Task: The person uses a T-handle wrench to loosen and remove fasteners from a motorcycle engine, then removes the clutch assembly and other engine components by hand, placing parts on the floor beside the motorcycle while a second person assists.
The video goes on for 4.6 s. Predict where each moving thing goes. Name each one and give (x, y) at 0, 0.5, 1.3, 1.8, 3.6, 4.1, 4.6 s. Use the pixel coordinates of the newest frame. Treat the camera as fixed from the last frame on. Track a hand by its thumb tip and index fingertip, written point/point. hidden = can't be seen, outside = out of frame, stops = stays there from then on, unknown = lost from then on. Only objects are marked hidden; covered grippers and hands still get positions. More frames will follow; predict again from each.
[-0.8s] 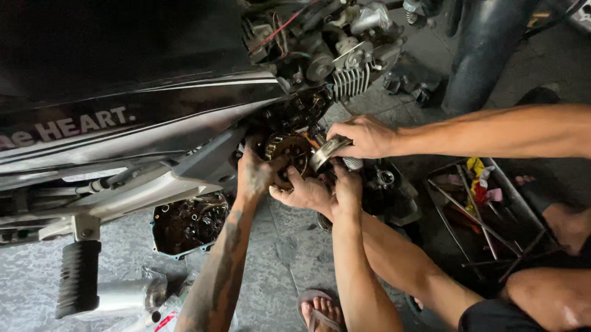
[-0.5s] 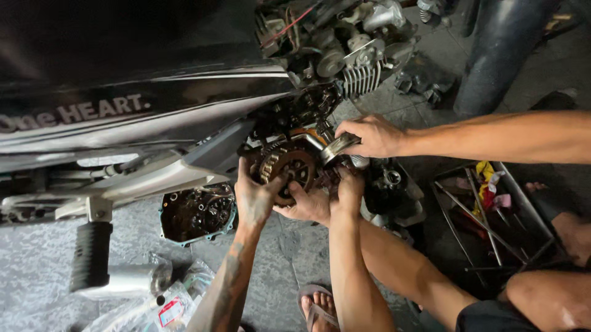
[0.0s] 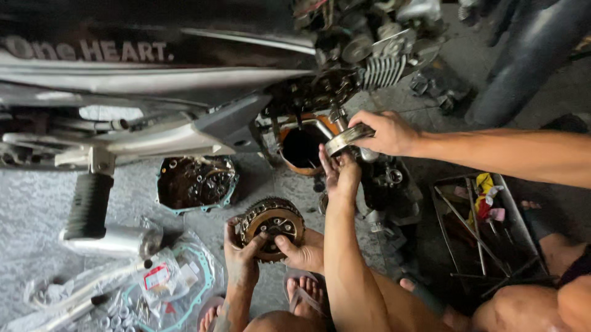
bronze toothed clutch assembly: (272, 229) (270, 257) (274, 261) (272, 249) (296, 247) stops
silver clutch drum with geared shaft: (347, 139) (350, 143) (359, 150) (357, 144) (356, 147) (355, 155) (361, 172)
left hand: (263, 235)/(246, 220) (260, 261)/(247, 246) (263, 262)/(251, 248) (260, 252)/(252, 244) (293, 249)/(281, 232) (330, 153)/(339, 137) (326, 154)/(337, 139)
right hand: (356, 143)/(353, 123) (374, 153)/(365, 121) (465, 186)/(438, 158) (373, 147)/(364, 129) (368, 142)/(355, 127) (540, 203)/(498, 182) (560, 220)/(513, 198)

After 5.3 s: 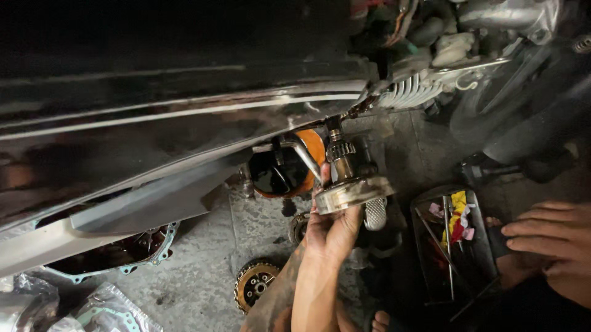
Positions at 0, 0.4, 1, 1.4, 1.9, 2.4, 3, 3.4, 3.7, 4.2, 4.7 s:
silver clutch drum with geared shaft: (352, 193) (356, 208) (344, 288) outside (323, 312) (318, 313) (313, 311) stops
small dark oily gear: hidden hidden (335, 215) (233, 287) (229, 295) (226, 297) (219, 301) (152, 317) outside hidden hidden
left hand: (321, 192)/(323, 169) (319, 207)/(324, 181) (338, 193)/(338, 198) (228, 272)/(238, 270) (233, 282)/(239, 281) (230, 284)/(236, 284) (221, 287)/(227, 287) (166, 309)/(168, 306) outside outside outside
right hand: (548, 273)/(508, 244) (556, 271)/(510, 244) (347, 294)/(342, 281) (372, 279)/(369, 277) (378, 290)/(377, 283) (369, 319)/(369, 306) outside (330, 324)/(328, 323) outside outside outside

